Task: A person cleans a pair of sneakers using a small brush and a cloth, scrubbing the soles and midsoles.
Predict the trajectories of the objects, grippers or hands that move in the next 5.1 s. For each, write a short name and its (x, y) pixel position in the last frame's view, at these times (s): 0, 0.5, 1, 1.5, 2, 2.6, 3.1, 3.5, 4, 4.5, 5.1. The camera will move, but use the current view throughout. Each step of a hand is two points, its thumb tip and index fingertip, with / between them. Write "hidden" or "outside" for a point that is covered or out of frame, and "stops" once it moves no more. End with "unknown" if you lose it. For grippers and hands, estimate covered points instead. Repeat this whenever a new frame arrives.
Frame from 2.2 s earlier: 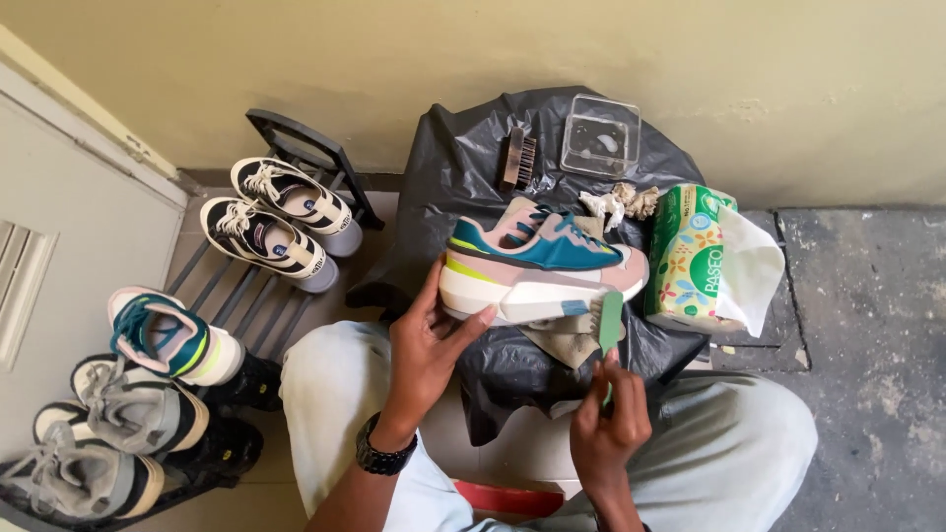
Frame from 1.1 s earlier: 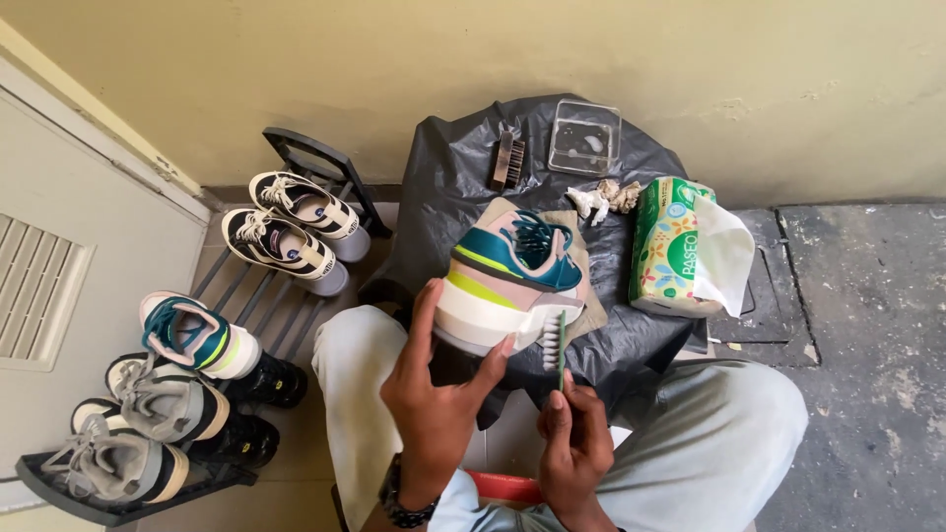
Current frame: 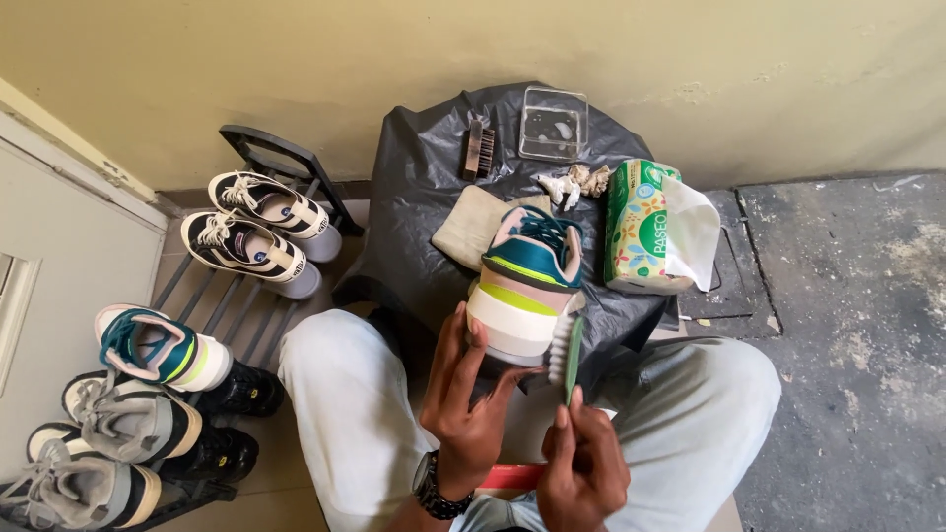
teal, pink and white sneaker: (528, 285) (523, 285) (512, 280) (512, 280) (572, 310) (591, 306) (526, 279) stops
green-handled scrub brush: (569, 366) (574, 339) (560, 355) (573, 326) (601, 353) (606, 357) (595, 363) (593, 351) (594, 339) (596, 341) (601, 350)
left hand: (529, 365)/(479, 328) (525, 362)/(467, 328) (511, 361)/(457, 328) (502, 357)/(448, 326) (545, 386)/(526, 283) (568, 383)/(570, 279) (534, 362)/(538, 272) (546, 368)/(530, 276) (546, 359)/(518, 270) stops
right hand: (565, 410)/(565, 400) (568, 378)/(563, 377) (558, 392)/(549, 400) (569, 362)/(564, 360) (593, 369)/(592, 363) (601, 380)/(595, 374) (596, 415)/(593, 410) (596, 392)/(593, 379) (595, 384)/(594, 374) (598, 384)/(593, 376) (595, 398)/(594, 393)

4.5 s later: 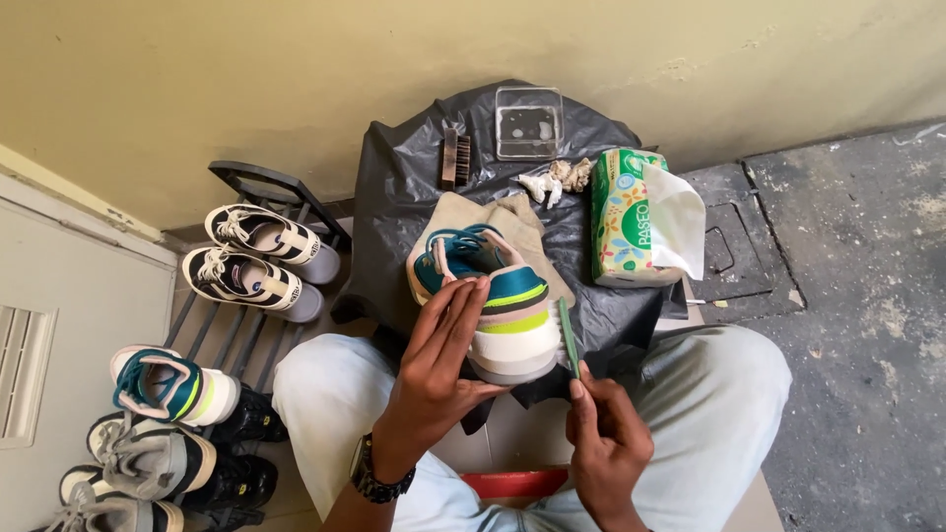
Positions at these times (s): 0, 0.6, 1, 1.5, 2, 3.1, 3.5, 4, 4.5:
teal, pink and white sneaker: (489, 300) (483, 300) (486, 297) (441, 300) (438, 243) (340, 265) (341, 268) (375, 281) (385, 276)
green-handled scrub brush: (569, 349) (570, 359) (573, 348) (605, 309) (567, 270) (577, 285) stops
beige cleaning cloth: (510, 239) (510, 239) (510, 239) (510, 239) (510, 239) (417, 229) (410, 269) (421, 227) (443, 258)
left hand: (521, 378)/(482, 291) (520, 373)/(475, 289) (524, 373)/(482, 286) (472, 380)/(398, 296) (453, 313)/(366, 205) (327, 342)/(255, 241) (333, 339)/(262, 249) (344, 308)/(305, 263) (390, 344)/(324, 264)
right hand: (577, 392)/(573, 384) (572, 409)/(571, 403) (574, 391)/(571, 393) (613, 344)/(617, 327) (583, 293)/(583, 291) (445, 350)/(452, 328) (445, 345)/(436, 319) (454, 349)/(444, 354) (472, 358)/(465, 330)

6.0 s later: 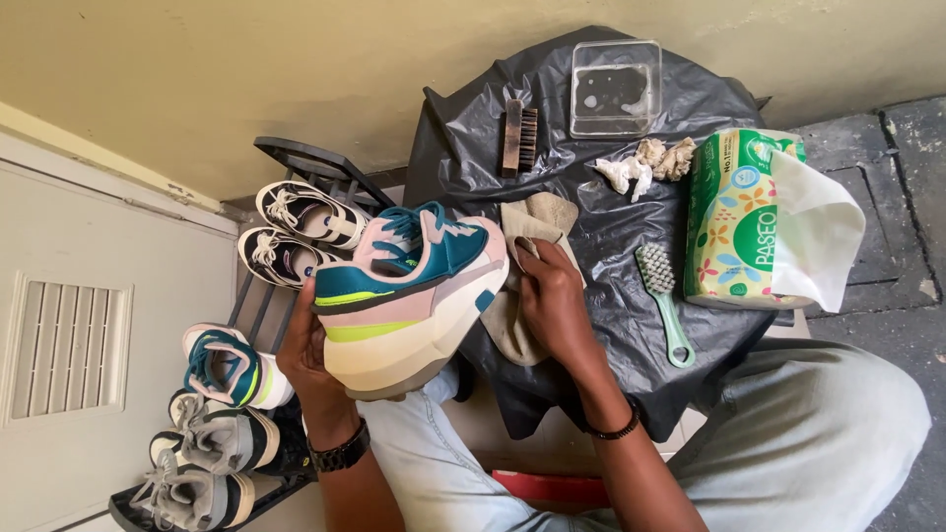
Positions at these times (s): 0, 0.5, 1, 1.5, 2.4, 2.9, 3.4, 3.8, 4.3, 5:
beige cleaning cloth: (528, 273) (529, 270) (520, 278) (511, 279) (516, 287) (521, 296) (553, 302) (544, 285) (535, 291) (509, 315)
left hand: (355, 335)/(298, 288) (373, 334)/(315, 285) (423, 358)/(342, 285) (420, 361)/(324, 279) (424, 363)/(338, 281) (414, 366)/(317, 278) (411, 360)/(312, 277) (419, 366)/(321, 276) (415, 358)/(317, 276) (419, 358)/(324, 278)
right hand: (521, 278)/(506, 251) (522, 318)/(506, 291) (505, 327)/(484, 306) (510, 315)/(489, 299) (534, 315)/(503, 304) (536, 322)/(542, 310) (633, 301)/(656, 298) (567, 275)/(571, 246) (541, 264)/(553, 258) (499, 291)/(494, 268)

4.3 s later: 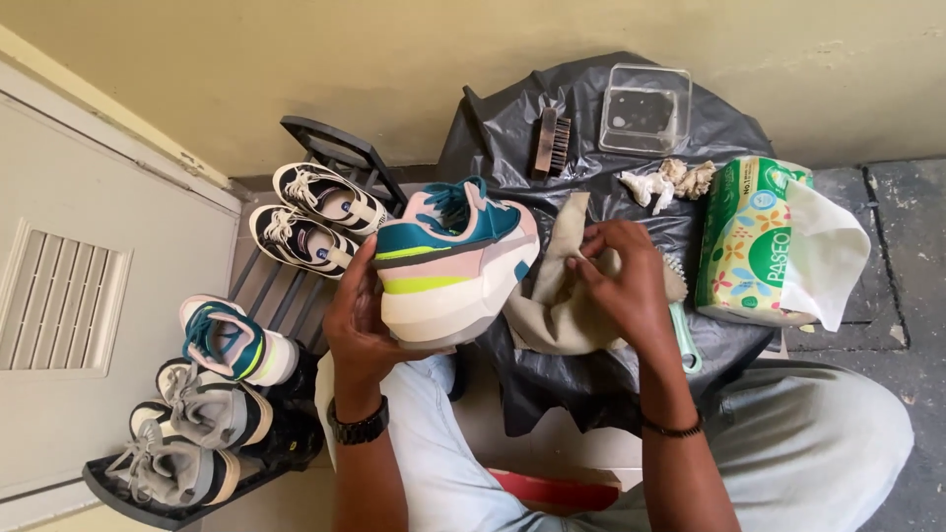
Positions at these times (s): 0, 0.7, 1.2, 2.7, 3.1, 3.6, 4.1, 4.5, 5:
beige cleaning cloth: (562, 288) (544, 304) (540, 310) (556, 336) (555, 341) (552, 324) (544, 322) stops
left hand: (451, 336)/(371, 244) (454, 336)/(377, 247) (461, 338)/(393, 250) (444, 328)/(371, 247) (431, 325)/(358, 251) (443, 328)/(371, 250) stops
right hand: (572, 261)/(585, 256) (539, 279)/(539, 255) (550, 295)/(537, 269) (538, 300)/(542, 300) (548, 290)/(557, 277) (543, 269)/(541, 253) (532, 267)/(527, 259) (530, 273)/(525, 267) (536, 275)/(528, 266)

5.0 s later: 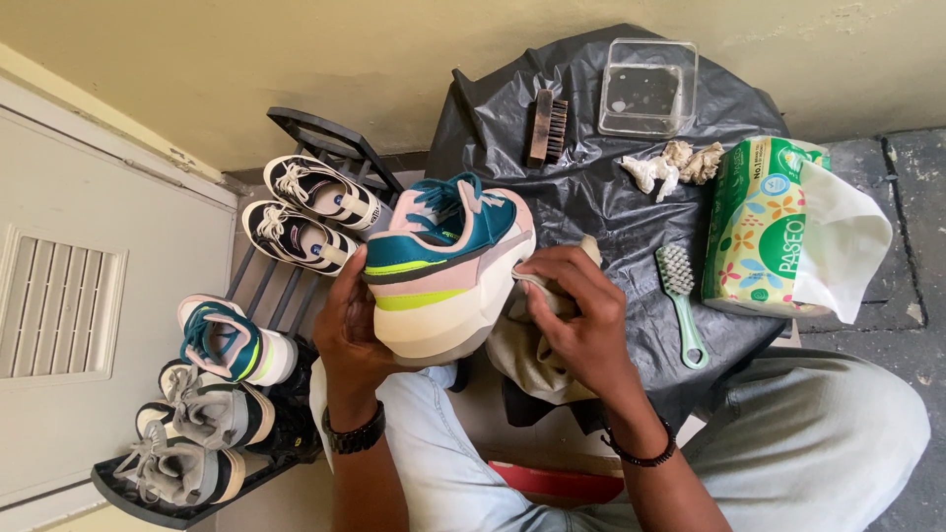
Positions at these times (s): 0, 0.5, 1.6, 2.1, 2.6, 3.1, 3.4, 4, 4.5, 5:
teal, pink and white sneaker: (446, 267) (446, 267) (446, 265) (448, 266) (448, 264) (458, 271) (465, 280) (462, 283) (486, 279) (493, 265)
beige cleaning cloth: (535, 330) (540, 334) (538, 336) (532, 340) (537, 337) (527, 353) (511, 395) (437, 453) (476, 447) (594, 384)
left hand: (438, 335)/(359, 257) (439, 334)/(359, 255) (444, 335)/(355, 250) (443, 336)/(358, 251) (443, 334)/(357, 251) (466, 351)/(389, 250) (481, 365)/(415, 259) (491, 344)/(448, 272) (551, 349)/(510, 286) (581, 341)/(594, 273)
right hand: (527, 278)/(519, 268) (542, 280)/(533, 273) (524, 291)/(524, 280) (546, 274)/(544, 263) (533, 280)/(529, 269) (546, 277)/(539, 267) (533, 320)/(528, 305) (459, 369)/(457, 362) (560, 339)/(557, 329) (679, 228)/(687, 211)

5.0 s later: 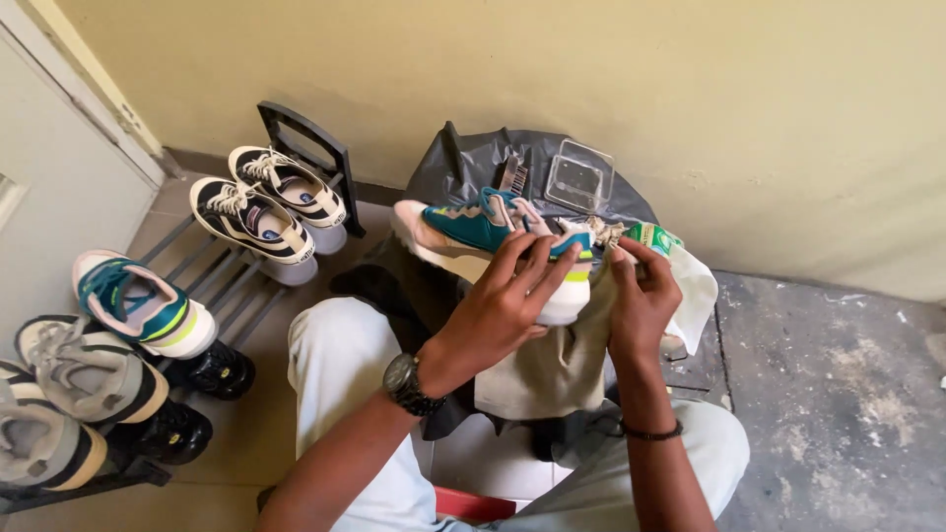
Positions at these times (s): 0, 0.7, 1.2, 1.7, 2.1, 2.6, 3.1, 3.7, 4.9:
teal, pink and white sneaker: (495, 248) (519, 238) (515, 231) (515, 234) (524, 252) (526, 258) (527, 261) (541, 260) (540, 259)
green-handled scrub brush: (597, 322) (597, 322) (597, 322) (597, 322) (601, 322) (606, 321) (639, 286) (626, 280) (556, 281)
left hand: (541, 326)/(578, 253) (581, 268)/(608, 218) (570, 292)/(587, 206) (577, 289)/(576, 204) (579, 309)/(610, 236) (587, 319)/(618, 246) (580, 330)/(609, 252) (504, 239)/(479, 211) (514, 236)/(485, 237)
right hand: (617, 254)/(623, 245) (581, 289)/(589, 274) (598, 279)/(595, 265) (592, 336)/(597, 327) (590, 336)/(607, 307) (600, 337)/(615, 329) (635, 307)/(635, 301) (627, 301)/(628, 294) (581, 306)/(572, 314)

